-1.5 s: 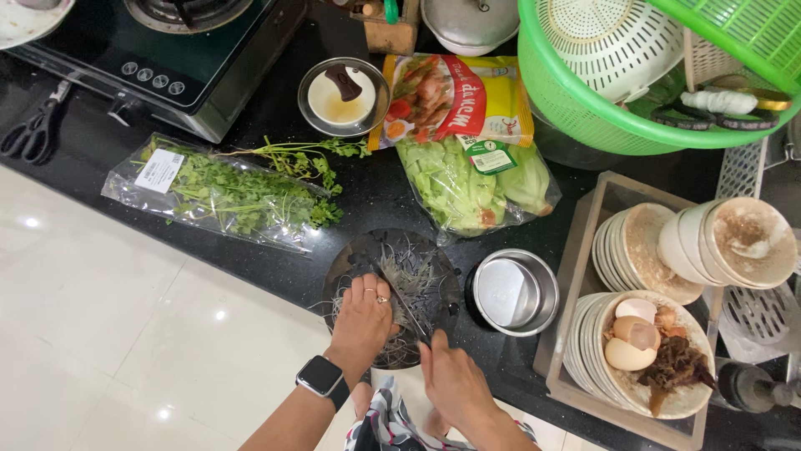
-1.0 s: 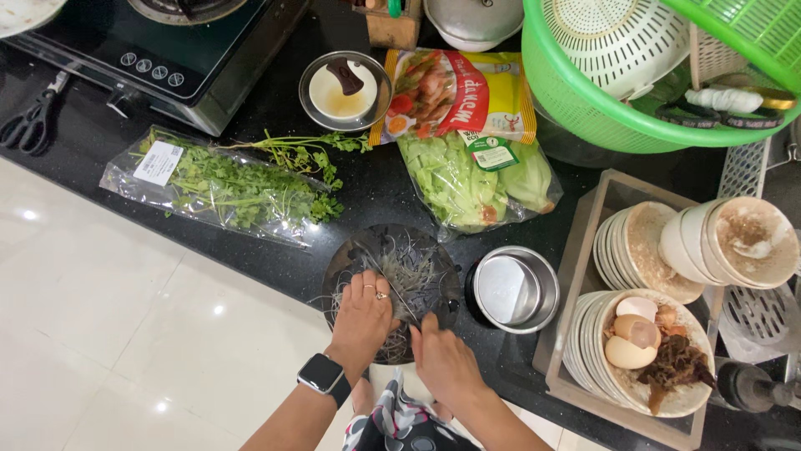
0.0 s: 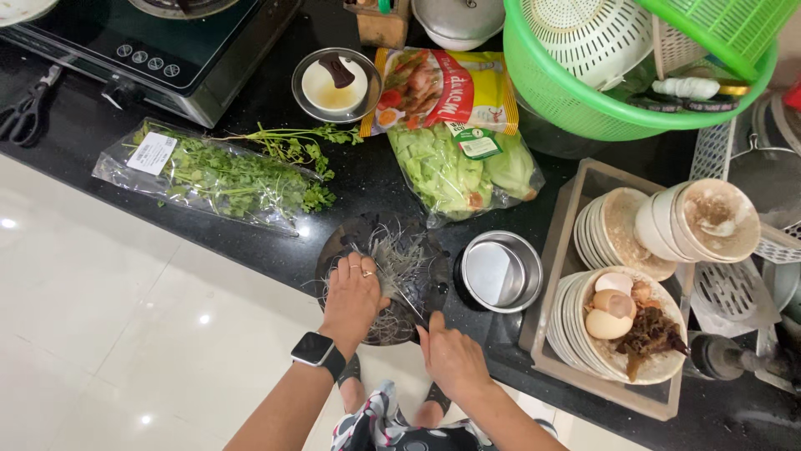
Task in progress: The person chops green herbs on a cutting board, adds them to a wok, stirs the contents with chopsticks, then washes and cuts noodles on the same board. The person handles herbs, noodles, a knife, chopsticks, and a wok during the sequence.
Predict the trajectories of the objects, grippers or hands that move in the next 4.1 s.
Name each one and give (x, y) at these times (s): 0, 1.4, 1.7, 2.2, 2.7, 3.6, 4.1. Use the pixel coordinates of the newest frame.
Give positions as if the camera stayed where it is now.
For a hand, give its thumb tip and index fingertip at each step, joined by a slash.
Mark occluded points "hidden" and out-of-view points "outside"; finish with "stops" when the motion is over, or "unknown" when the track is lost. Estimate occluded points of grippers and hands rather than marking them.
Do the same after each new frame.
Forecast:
black-handled kitchen knife: (407, 303) (389, 297) (405, 283) (410, 297) (392, 311) (383, 291) (382, 297)
left hand: (387, 302)/(367, 265) (384, 302)/(366, 274) (386, 316)/(361, 260) (388, 328)/(352, 252) (377, 324)/(353, 271) (369, 309)/(358, 280) (377, 316)/(359, 280)
right hand: (419, 327)/(436, 328) (401, 331)/(417, 333) (417, 317)/(428, 324) (422, 332)/(431, 331) (410, 356)/(423, 353) (394, 320)/(408, 325) (397, 323)/(412, 327)

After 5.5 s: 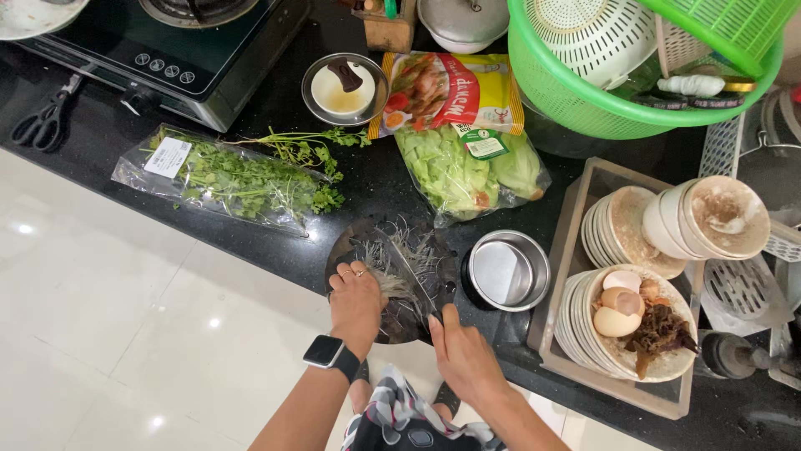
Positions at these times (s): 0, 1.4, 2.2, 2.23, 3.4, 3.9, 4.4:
black-handled kitchen knife: (419, 286) (393, 311) (409, 294) (407, 294) (398, 305) (409, 297) (396, 320)
left hand: (383, 301)/(356, 275) (380, 306)/(360, 285) (388, 329)/(366, 258) (387, 329)/(365, 260) (374, 318)/(373, 281) (380, 311)/(364, 279) (376, 315)/(362, 281)
right hand: (434, 324)/(447, 326) (406, 344)/(423, 342) (429, 338)/(441, 340) (428, 338)/(440, 341) (409, 335)/(425, 332) (427, 342)/(442, 343) (408, 360)/(422, 358)

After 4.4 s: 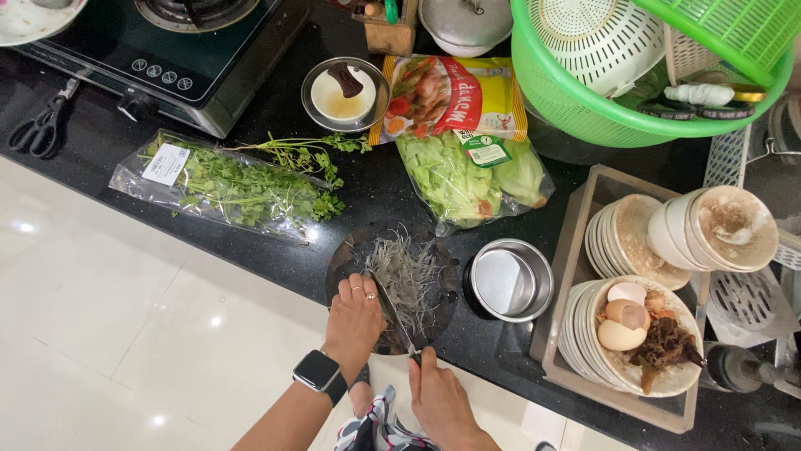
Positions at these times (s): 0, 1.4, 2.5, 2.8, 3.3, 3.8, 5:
black-handled kitchen knife: (398, 322) (395, 315) (406, 308) (408, 316) (401, 312) (411, 318) (401, 313)
left hand: (377, 317)/(363, 284) (378, 313)/(366, 289) (386, 316)/(369, 281) (384, 322)/(377, 287) stops
right hand: (411, 362)/(424, 359) (406, 338)/(423, 340) (422, 347)/(434, 345) (419, 348)/(432, 351) (413, 339)/(429, 340) (422, 335)/(436, 340) (411, 341)/(424, 340)

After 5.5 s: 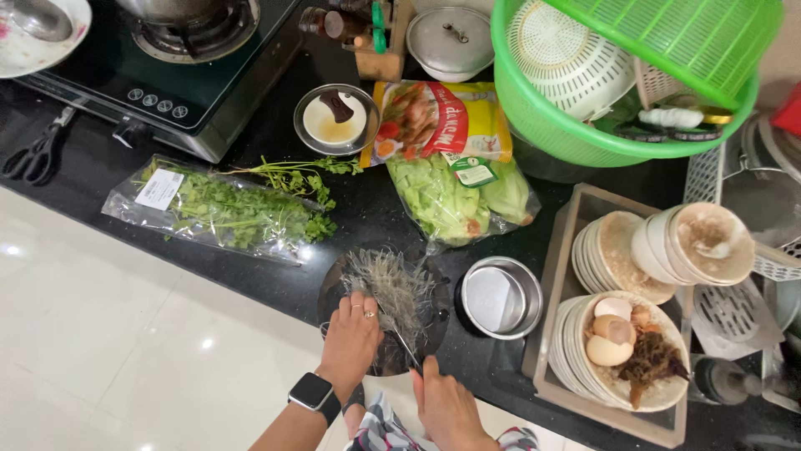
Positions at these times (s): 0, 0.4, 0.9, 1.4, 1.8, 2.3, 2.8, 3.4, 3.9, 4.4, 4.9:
black-handled kitchen knife: (400, 338) (403, 316) (410, 303) (394, 331) (390, 330) (387, 335) (393, 326) (394, 307) (392, 330) (388, 328) (385, 327)
left hand: (378, 329)/(370, 304) (377, 338)/(367, 305) (383, 343)/(371, 275) (382, 338)/(352, 287) (373, 345)/(360, 309) (374, 338)/(361, 307) (374, 333)/(362, 304) (384, 336)/(352, 273) (372, 337)/(361, 309) stops
right hand: (411, 366)/(428, 362) (417, 344)/(429, 347) (427, 338)/(435, 348) (413, 369)/(425, 370) (403, 361)/(415, 361) (397, 358)/(414, 354) (403, 351)/(421, 352) (416, 349)/(428, 352) (408, 366)/(422, 370) (401, 359)/(417, 362) (394, 347)/(412, 350)

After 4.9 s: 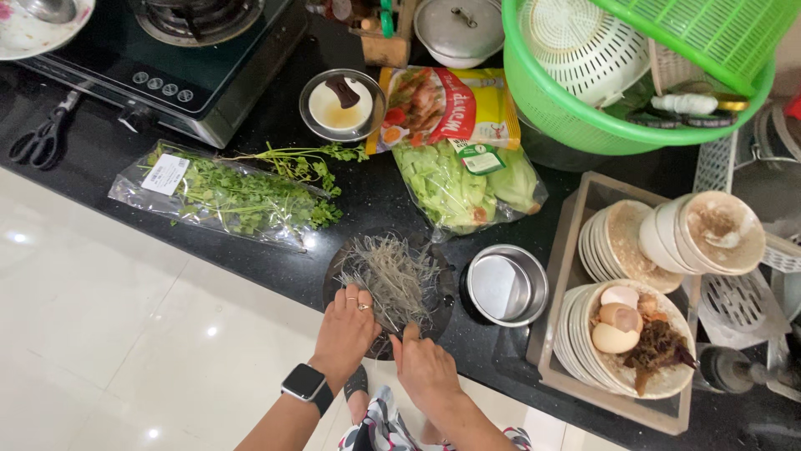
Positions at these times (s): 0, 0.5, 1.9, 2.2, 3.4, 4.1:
black-handled kitchen knife: (387, 322) (398, 317) (403, 301) (402, 315) (388, 321) (397, 318)
left hand: (375, 330)/(364, 306) (384, 334)/(364, 300) (384, 324)/(365, 293) (384, 328)/(363, 285) (373, 317)/(372, 306) (371, 314)/(371, 306)
right hand: (395, 342)/(413, 345) (415, 351)/(428, 350) (420, 339)/(435, 338) (421, 356)/(437, 355) (401, 352)/(418, 350) (408, 346)/(425, 345)

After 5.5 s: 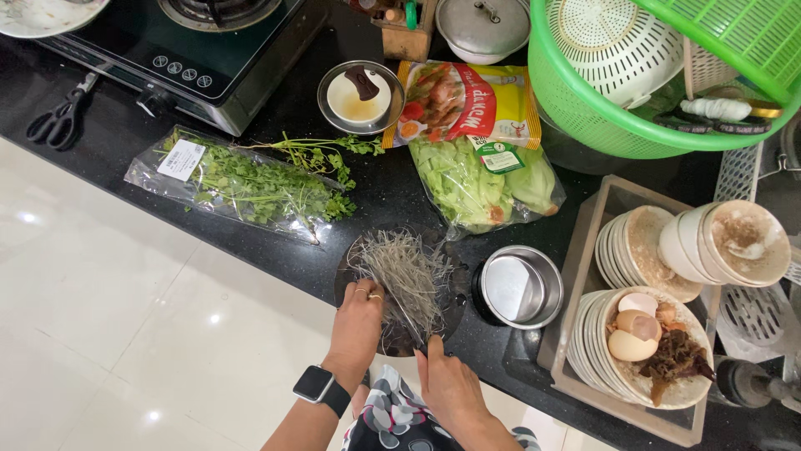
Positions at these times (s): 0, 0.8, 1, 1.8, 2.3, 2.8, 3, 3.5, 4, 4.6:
black-handled kitchen knife: (409, 319) (398, 316) (404, 323) (420, 300) (427, 298) (421, 301) (419, 300) (419, 298) (414, 303) (403, 310)
left hand: (373, 312)/(379, 293) (371, 311)/(379, 298) (373, 310)/(380, 295) (385, 315)/(382, 284) (377, 286)/(382, 279) (370, 287)/(369, 284) (361, 304)/(383, 283) (339, 260)/(364, 230) (381, 309)/(361, 277) (375, 319)/(376, 292)
right hand: (419, 354)/(435, 352) (406, 344)/(425, 346) (412, 347)/(430, 347) (433, 336)/(449, 342) (439, 337)/(451, 342) (431, 338)/(445, 349) (432, 338)/(444, 346) (432, 337)/(445, 343) (432, 341)/(442, 346) (428, 345)/(438, 341)

